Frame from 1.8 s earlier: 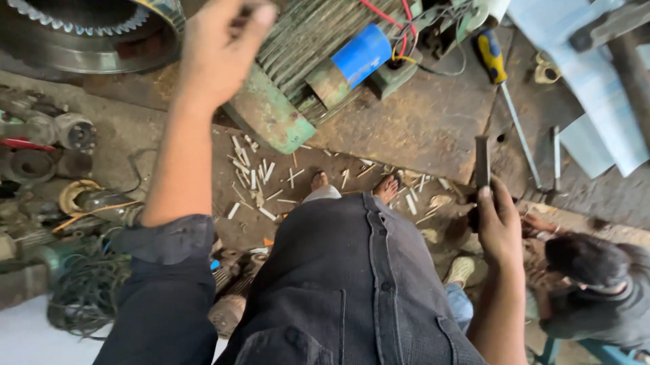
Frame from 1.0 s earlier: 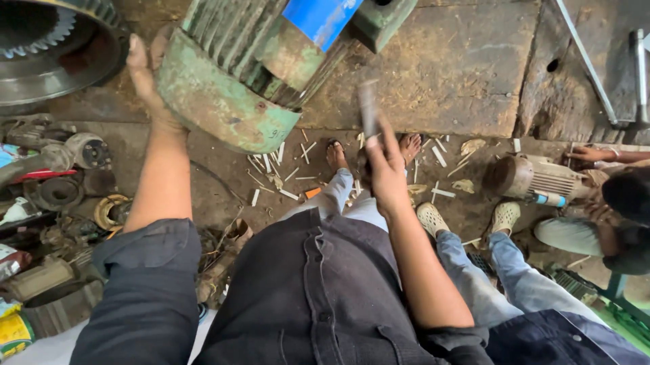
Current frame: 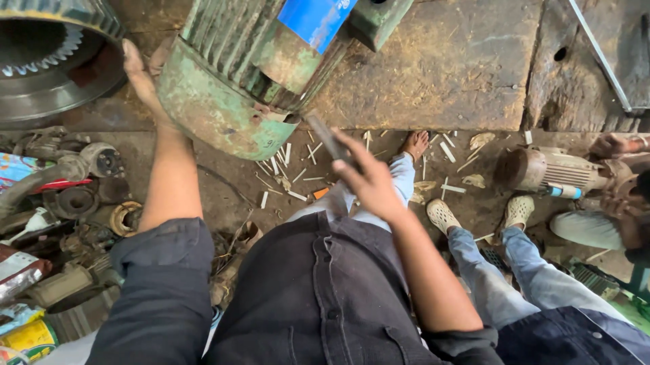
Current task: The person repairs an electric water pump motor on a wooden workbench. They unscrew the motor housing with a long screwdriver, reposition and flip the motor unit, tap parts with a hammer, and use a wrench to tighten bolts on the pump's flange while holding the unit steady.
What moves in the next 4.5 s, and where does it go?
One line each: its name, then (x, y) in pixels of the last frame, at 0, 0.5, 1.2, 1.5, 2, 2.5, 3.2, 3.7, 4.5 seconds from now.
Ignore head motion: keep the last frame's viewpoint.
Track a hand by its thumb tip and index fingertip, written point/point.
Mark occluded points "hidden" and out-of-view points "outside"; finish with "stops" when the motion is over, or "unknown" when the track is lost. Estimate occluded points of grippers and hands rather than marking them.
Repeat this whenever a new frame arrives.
flat metal file: (331, 144) (408, 119) (354, 139) (421, 76) (437, 77) stops
green metal fan cover: (221, 107) (212, 106) (244, 108) (245, 101) (271, 89) (265, 86) (280, 94) (280, 97) (277, 114)
green pump motor with blue capacitor: (264, 32) (261, 34) (281, 21) (282, 1) outside outside outside outside outside
left hand: (121, 50)/(182, 38) (122, 43)/(188, 26) (157, 93)/(187, 79) (162, 75)/(208, 47) (206, 54)/(236, 43) (191, 29)/(236, 30) (203, 66)/(234, 52) (212, 53)/(254, 53) (212, 64)/(255, 65)
right hand: (345, 161)/(353, 127) (390, 141)/(412, 112) (356, 160)/(369, 128) (440, 111)/(437, 67) (302, 144)/(321, 105) (285, 146)/(289, 123) (317, 142)/(311, 114) (333, 122)/(313, 90) (354, 131)/(349, 119)

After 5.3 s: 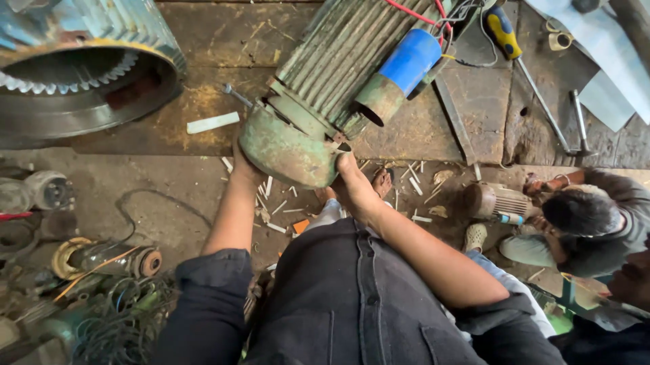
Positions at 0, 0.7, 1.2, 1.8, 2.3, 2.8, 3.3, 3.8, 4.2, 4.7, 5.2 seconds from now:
green metal fan cover: (288, 149) (305, 163) (305, 200) (372, 228) (638, 213) (636, 144) outside outside stops
green pump motor with blue capacitor: (355, 56) (362, 50) (362, 50) (362, 50) (362, 50) (361, 42) (342, 49) (345, 51) (362, 45) (370, 52) (341, 78)
left hand: (237, 123)/(268, 115) (257, 106)/(291, 122) (265, 138)/(302, 167) (300, 193)/(321, 182) (295, 167)/(258, 132) (306, 141)/(254, 114) (264, 132)/(286, 145) (243, 145)/(249, 141) (274, 126)/(253, 89) (303, 128)/(280, 80) (286, 147)/(262, 114)
right hand: (343, 157)/(325, 143) (379, 154)/(334, 144) (379, 202)/(342, 189) (418, 247)/(408, 230) (616, 241)/(613, 223) outside outside (495, 144)/(508, 130) (449, 140)/(464, 122) outside outside

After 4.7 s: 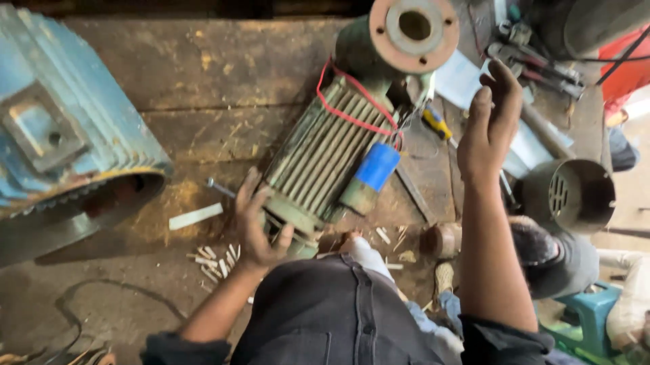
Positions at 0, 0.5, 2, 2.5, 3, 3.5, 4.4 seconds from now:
green pump motor with blue capacitor: (335, 147) (313, 168) (309, 114) (323, 107) (337, 111) (334, 140) (344, 136)
green-handled needle-nose pliers: hidden hidden hidden hidden (426, 276) (406, 311) (368, 223)
left hand: (292, 225)/(268, 187) (273, 238)/(245, 207) (291, 232)/(264, 208) (299, 217)/(288, 210) (286, 210)/(280, 206) (326, 223)/(313, 228) (337, 242)/(334, 216)
right hand: (481, 95)/(494, 69) (421, 25)/(420, 7) unknown

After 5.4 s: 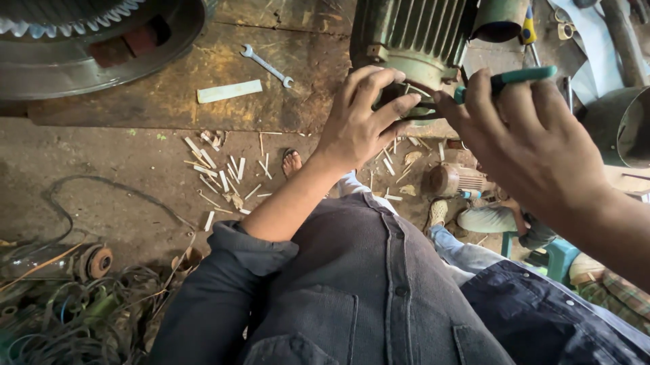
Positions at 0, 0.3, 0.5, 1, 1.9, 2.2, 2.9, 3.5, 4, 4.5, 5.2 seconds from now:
flat metal file: (473, 88) (473, 88) (473, 88) (473, 88) (473, 88) (473, 88) (473, 88) (473, 88) (467, 115) (449, 193) (438, 207)
green pump motor with blue capacitor: (416, 22) (415, 27) (416, 31) (415, 26) (415, 33) (414, 35) (420, 23) outside (432, 0) (429, 16) (418, 30)
green-handled needle-nose pliers: (457, 99) (462, 105) (458, 107) (455, 102) (457, 110) (457, 108) (492, 110) (513, 86) (520, 96) stops
left hand: (411, 127)/(416, 97) (409, 127)/(416, 101) (411, 123)/(418, 101) (413, 132)/(415, 101) (401, 113)/(418, 99) (397, 113)/(416, 100) (388, 121)/(406, 94) (389, 116)/(384, 89) (388, 122)/(383, 90) (365, 106)/(377, 86) (393, 102)/(408, 86)
right hand: (484, 130)/(445, 91) (487, 116)/(446, 86) (471, 120)/(450, 80) (482, 129)/(440, 96) (484, 121)/(441, 86) (489, 115)/(447, 86) (543, 121)/(500, 84) (491, 107)/(513, 88) (473, 122)/(467, 122) (437, 209)/(440, 181) (388, 198)/(435, 182)

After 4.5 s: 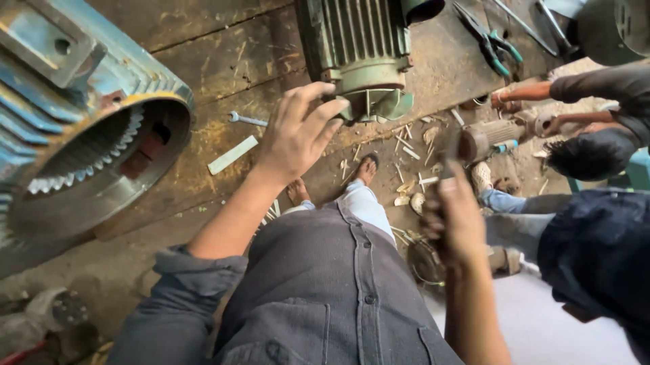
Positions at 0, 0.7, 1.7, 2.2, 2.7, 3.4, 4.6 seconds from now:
flat metal file: (450, 164) (441, 182) (450, 165) (387, 153) (421, 147) (428, 70) (432, 77)
green pump motor with blue capacitor: (357, 25) (356, 39) (357, 38) (355, 29) (356, 36) outside (334, 13)
left hand: (340, 121)/(340, 101) (364, 106)/(369, 88) (363, 107)/(368, 90) (363, 107)/(370, 88) (367, 120)/(382, 97) (387, 108)/(361, 98) (311, 125)/(325, 125)
right hand: (447, 183)/(441, 155) (397, 191)/(429, 161) (413, 193)/(429, 160) (402, 192)/(411, 153) (416, 190)/(432, 153) (428, 97)/(433, 96) (444, 64)/(453, 61)

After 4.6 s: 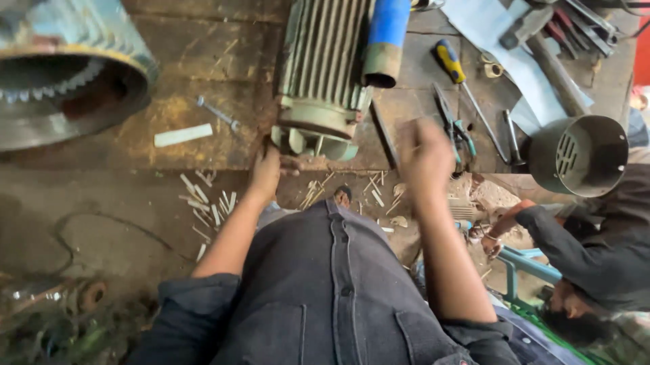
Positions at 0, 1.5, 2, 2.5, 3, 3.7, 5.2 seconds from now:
green-handled needle-nose pliers: (454, 129) (389, 173) (385, 158) (381, 151) (535, 145) (386, 155) (429, 221)
left hand: (274, 139)/(290, 144) (312, 148)/(296, 114) (346, 153)/(310, 120) (356, 155)/(307, 123) (353, 143)/(311, 121) (358, 152)/(311, 122) (370, 204)/(388, 193)
right hand: (398, 133)/(407, 134) (406, 179)/(384, 155) (388, 162)/(363, 139) (395, 158)/(369, 136) (532, 162)/(505, 133) (391, 166)/(381, 142) (432, 232)/(425, 211)

